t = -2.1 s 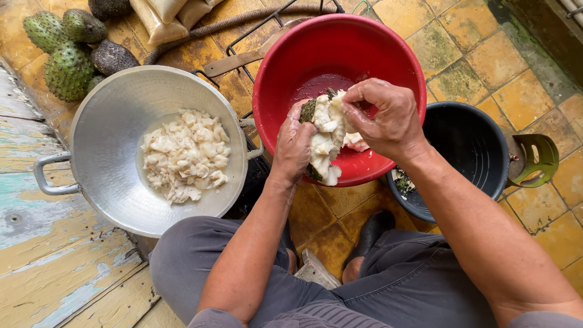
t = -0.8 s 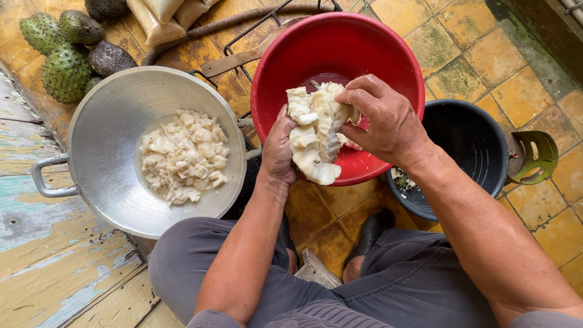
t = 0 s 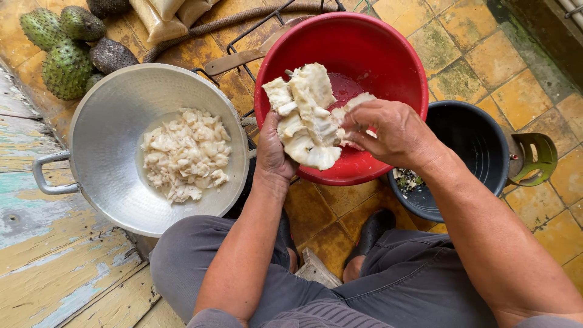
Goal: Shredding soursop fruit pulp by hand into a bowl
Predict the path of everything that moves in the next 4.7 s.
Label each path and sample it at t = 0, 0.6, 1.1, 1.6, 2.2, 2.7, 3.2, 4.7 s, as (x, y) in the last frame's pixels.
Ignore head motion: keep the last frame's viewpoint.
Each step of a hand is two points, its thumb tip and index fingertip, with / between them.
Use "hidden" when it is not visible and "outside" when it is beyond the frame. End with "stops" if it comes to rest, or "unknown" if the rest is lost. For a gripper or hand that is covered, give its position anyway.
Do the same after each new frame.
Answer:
soursop chunk with white pulp and green skin: (306, 116) (312, 125) (307, 122) (299, 115) (328, 113) (338, 117) (338, 119) (320, 103)
left hand: (284, 113)/(291, 100) (294, 114)/(306, 105) (287, 114)/(299, 106) (280, 115)/(291, 104) (320, 114)/(309, 93) (338, 123)/(325, 97) (334, 126)/(325, 100) (304, 114)/(298, 96)
right hand: (352, 132)/(357, 136) (326, 149)/(330, 134) (322, 143)/(329, 142) (325, 134)/(332, 138) (340, 117)/(342, 97) (345, 112)/(353, 101) (357, 115)/(356, 95) (387, 128)/(386, 124)

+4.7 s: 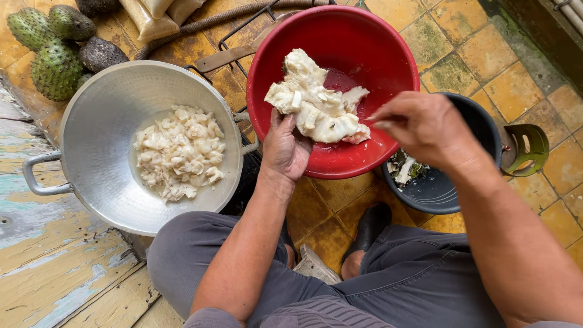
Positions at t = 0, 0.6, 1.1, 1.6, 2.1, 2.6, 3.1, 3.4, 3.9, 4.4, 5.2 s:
soursop chunk with white pulp and green skin: (312, 100) (300, 97) (288, 94) (316, 93) (329, 100) (331, 110) (322, 102) (322, 100) (320, 101) (315, 92) (305, 96)
left hand: (296, 112)/(289, 93) (284, 111)/(283, 92) (270, 108)/(283, 96) (309, 118)/(295, 92) (340, 123)/(325, 100) (334, 125)/(327, 105) (329, 117)/(315, 96) (331, 120)/(316, 97) (330, 120)/(313, 99) (311, 112)/(304, 102) (305, 111)/(293, 103)
right hand: (379, 124)/(378, 120) (385, 135)/(381, 131) (469, 136)/(460, 131) (385, 117)/(385, 114) (326, 124)/(329, 98) (329, 123)/(337, 118) (321, 135)/(331, 131) (320, 139)/(332, 124) (321, 140)/(332, 128) (319, 132)/(326, 130) (324, 138)/(325, 118)

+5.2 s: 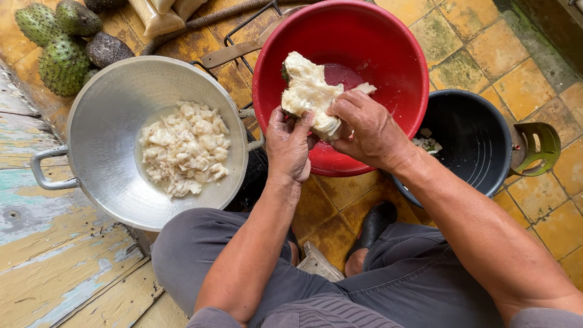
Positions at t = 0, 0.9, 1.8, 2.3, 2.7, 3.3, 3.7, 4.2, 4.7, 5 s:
soursop chunk with white pulp and green skin: (311, 93) (312, 96) (326, 119) (316, 117) (314, 118) (315, 117) (319, 119) (315, 117) (318, 121) (323, 123)
left hand: (311, 108)/(298, 100) (320, 120)/(309, 98) (307, 116)/(316, 105) (321, 122)/(301, 106) (323, 121)/(299, 110) (326, 122)/(298, 113) (324, 124)/(300, 113) (321, 121)/(294, 111) (320, 124)/(300, 116) (317, 118)/(309, 112)
right hand: (329, 136)/(331, 115) (330, 120)/(335, 121) (363, 108)/(356, 118) (340, 128)/(342, 109) (336, 123)/(336, 113) (341, 120)/(339, 118) (344, 117)/(347, 122) (340, 121)/(343, 113) (350, 125)/(346, 121) (352, 118)/(354, 114)

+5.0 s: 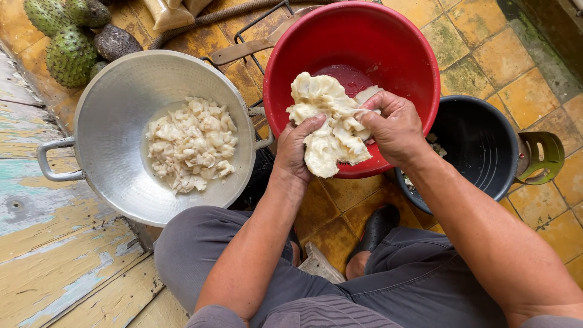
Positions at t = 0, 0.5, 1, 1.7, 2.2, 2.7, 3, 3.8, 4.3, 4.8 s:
soursop chunk with white pulp and green skin: (330, 122) (325, 118) (327, 120) (327, 120) (338, 129) (346, 132) (341, 136) (344, 136) stops
left hand: (324, 118)/(316, 111) (332, 119)/(305, 109) (326, 119)/(310, 109) (325, 115)/(306, 104) (348, 121)/(329, 98) (354, 129)/(334, 102) (351, 131)/(333, 101) (347, 125)/(338, 99) (352, 128)/(337, 98) (350, 126)/(340, 106)
right hand: (360, 118)/(362, 114) (350, 125)/(353, 119) (361, 114)/(361, 113) (373, 119)/(367, 117) (350, 110)/(353, 99) (363, 102)/(368, 98) (349, 108)/(346, 93) (369, 101)/(362, 93) stops

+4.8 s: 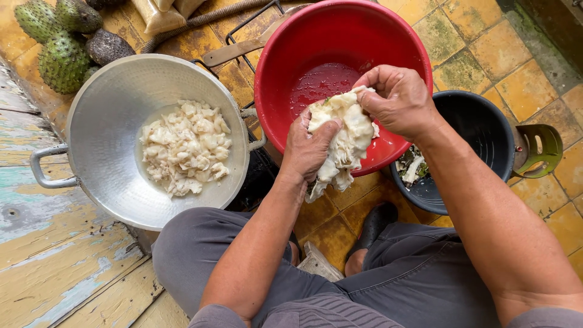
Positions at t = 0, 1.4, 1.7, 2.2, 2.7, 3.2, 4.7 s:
soursop chunk with white pulp and green skin: (343, 137) (303, 98) (316, 103) (335, 111) (337, 116) (344, 119) (337, 116)
left hand: (344, 125)/(334, 105) (299, 100)/(286, 96) (323, 101)/(286, 93) (347, 113)/(306, 92) (342, 119)/(312, 88) (344, 122)/(319, 86) (335, 119)/(307, 89)
right hand: (361, 97)/(358, 90) (330, 130)/(333, 98) (336, 107)/(340, 73) (358, 100)/(357, 88) (353, 103)/(357, 86) (361, 103)/(366, 88) (353, 97)/(356, 85)

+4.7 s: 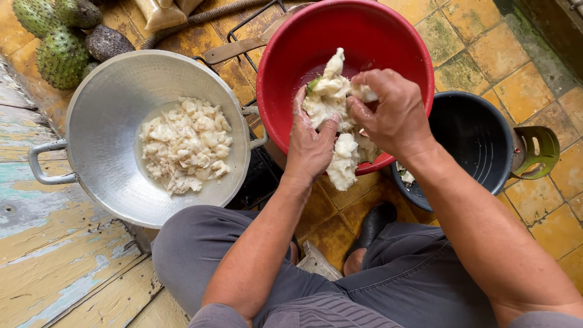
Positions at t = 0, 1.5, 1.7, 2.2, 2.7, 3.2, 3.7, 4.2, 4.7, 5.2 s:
soursop chunk with white pulp and green skin: (337, 115) (346, 113) (338, 110) (340, 112) (325, 106) (324, 104) (313, 97) (319, 96) (317, 99) (324, 104)
left hand: (335, 118)/(307, 87) (334, 119)/(310, 90) (329, 111)/(299, 90) (330, 111)/(301, 94) (306, 107)/(288, 102) (311, 106)/(290, 101) (299, 104)/(282, 103) (310, 104)/(296, 100) (334, 117)/(300, 99) (331, 123)/(293, 98)
right hand: (353, 96)/(356, 84) (385, 80)/(384, 77) (354, 112)/(365, 97) (371, 98)/(367, 90) (364, 98)/(362, 99) (365, 110)/(359, 109) (366, 114)/(372, 110) (375, 110)/(364, 105) (362, 106)/(358, 105) (358, 85)/(348, 93)

